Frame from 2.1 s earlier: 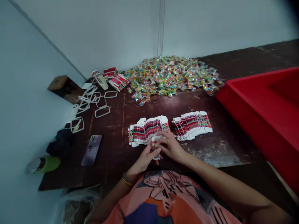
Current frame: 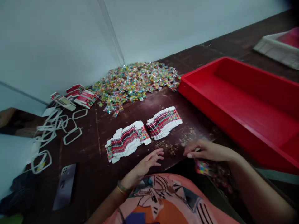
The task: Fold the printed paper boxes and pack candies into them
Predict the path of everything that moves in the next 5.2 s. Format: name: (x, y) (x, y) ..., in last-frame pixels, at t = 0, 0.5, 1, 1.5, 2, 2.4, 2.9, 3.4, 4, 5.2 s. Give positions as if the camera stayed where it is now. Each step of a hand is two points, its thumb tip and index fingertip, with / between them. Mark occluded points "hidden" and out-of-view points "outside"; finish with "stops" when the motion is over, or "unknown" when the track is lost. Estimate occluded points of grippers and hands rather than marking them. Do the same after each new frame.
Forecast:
colorful printed paper box: (175, 115) (172, 112) (151, 155) (152, 164) (153, 172) (150, 174) (148, 172) (133, 183) (133, 156) (145, 159)
small clear candy packet: hidden hidden hidden hidden hidden hidden hidden (113, 110) (136, 140) hidden
left hand: (158, 156)/(164, 151) (163, 154)/(165, 151) (159, 158)/(159, 158) (155, 161)/(153, 161) (149, 166)/(150, 161) (147, 169)/(151, 162) (147, 173)/(150, 160) (131, 191)/(133, 184) (137, 160)/(136, 152) (143, 155)/(149, 149)
right hand: (182, 148)/(180, 148) (174, 113)/(178, 111) (156, 153)/(152, 148) (153, 159)/(151, 151) (153, 166)/(151, 163) (146, 164)/(145, 165) (149, 172)/(142, 174) (117, 113)/(113, 110) (128, 148)/(131, 147) (144, 153)/(141, 152)

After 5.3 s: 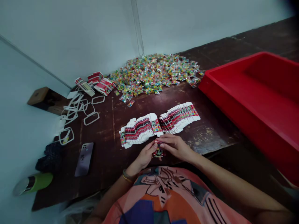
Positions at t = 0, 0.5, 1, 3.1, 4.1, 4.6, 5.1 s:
colorful printed paper box: (192, 111) (192, 111) (194, 110) (177, 162) (149, 161) (144, 146) (150, 141)
small clear candy packet: hidden hidden hidden hidden hidden (155, 96) (153, 127)
left hand: (159, 145)/(163, 141) (171, 148)/(176, 144) (174, 149)/(176, 146) unknown
right hand: (161, 144)/(156, 141) (197, 124)/(197, 123) (192, 112)/(198, 107) (177, 161)/(174, 154) (146, 103)/(144, 98) (156, 99)/(155, 95) (151, 131)/(152, 130)

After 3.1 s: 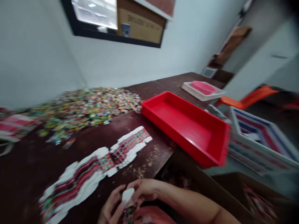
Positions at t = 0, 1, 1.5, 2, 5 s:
colorful printed paper box: (129, 208) outside (83, 212) (95, 197) hidden
small clear candy packet: hidden hidden (103, 131) (97, 174) hidden
right hand: (129, 207)/(127, 198) (90, 143)/(88, 137) (104, 134)/(103, 130) (94, 181)/(96, 178) (130, 123)/(132, 119)

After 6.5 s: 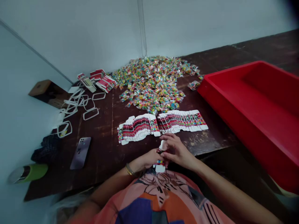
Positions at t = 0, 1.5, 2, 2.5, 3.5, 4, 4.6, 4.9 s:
colorful printed paper box: (162, 157) (161, 166) (158, 164) (142, 143) (156, 144) (164, 142) (168, 148) (207, 163)
left hand: (165, 161)/(166, 160) (160, 159)/(163, 149) (157, 163)/(162, 152) (145, 141)/(145, 137) (156, 136)/(163, 142) (165, 138)/(168, 135) (173, 143)/(173, 140) (178, 147)/(181, 145)
right hand: (162, 154)/(164, 152) (160, 157)/(158, 160) (160, 148)/(156, 148) (171, 99)/(171, 101) (166, 136)/(165, 135) (168, 137)/(164, 134) (173, 144)/(170, 140) (204, 155)/(199, 155)

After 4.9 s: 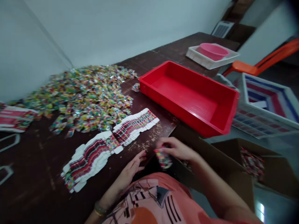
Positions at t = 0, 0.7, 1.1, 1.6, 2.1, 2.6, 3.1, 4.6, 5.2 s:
colorful printed paper box: (151, 116) (137, 137) (131, 171) (133, 171) (134, 182) (131, 187) (129, 187) (122, 168) (125, 167)
left hand: (138, 159)/(143, 152) (130, 155)/(133, 146) (141, 169)/(139, 170) (137, 168)/(136, 172) (127, 174)/(134, 179) (124, 181)/(135, 175) (123, 196)/(129, 174) (122, 169)/(126, 161) (122, 162)/(129, 156)
right hand: (158, 153)/(156, 154) (144, 134)/(142, 134) (134, 166)/(135, 162) (136, 166)/(135, 168) (132, 174)/(133, 173) (124, 180)/(123, 181) (129, 180)/(120, 183) (118, 163)/(117, 166) (122, 162)/(118, 162)

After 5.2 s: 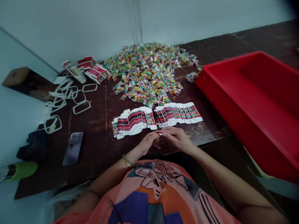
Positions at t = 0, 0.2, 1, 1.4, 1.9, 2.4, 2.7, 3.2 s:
colorful printed paper box: (194, 112) (194, 112) (194, 108) (158, 137) (155, 148) (155, 156) (154, 159) (153, 155)
left hand: (160, 136)/(165, 134) (162, 140)/(165, 135) (170, 141)/(172, 140) (164, 140)/(167, 136) (162, 150)/(161, 152) (155, 151)/(154, 149) (152, 150)/(155, 142) (153, 157)/(158, 144)
right hand: (163, 135)/(158, 134) (163, 137)/(158, 133) (196, 108)/(200, 108) (166, 139)/(163, 135) (160, 146)/(159, 146) (159, 148)/(158, 147) (154, 147)/(154, 153) (154, 148)/(150, 149)

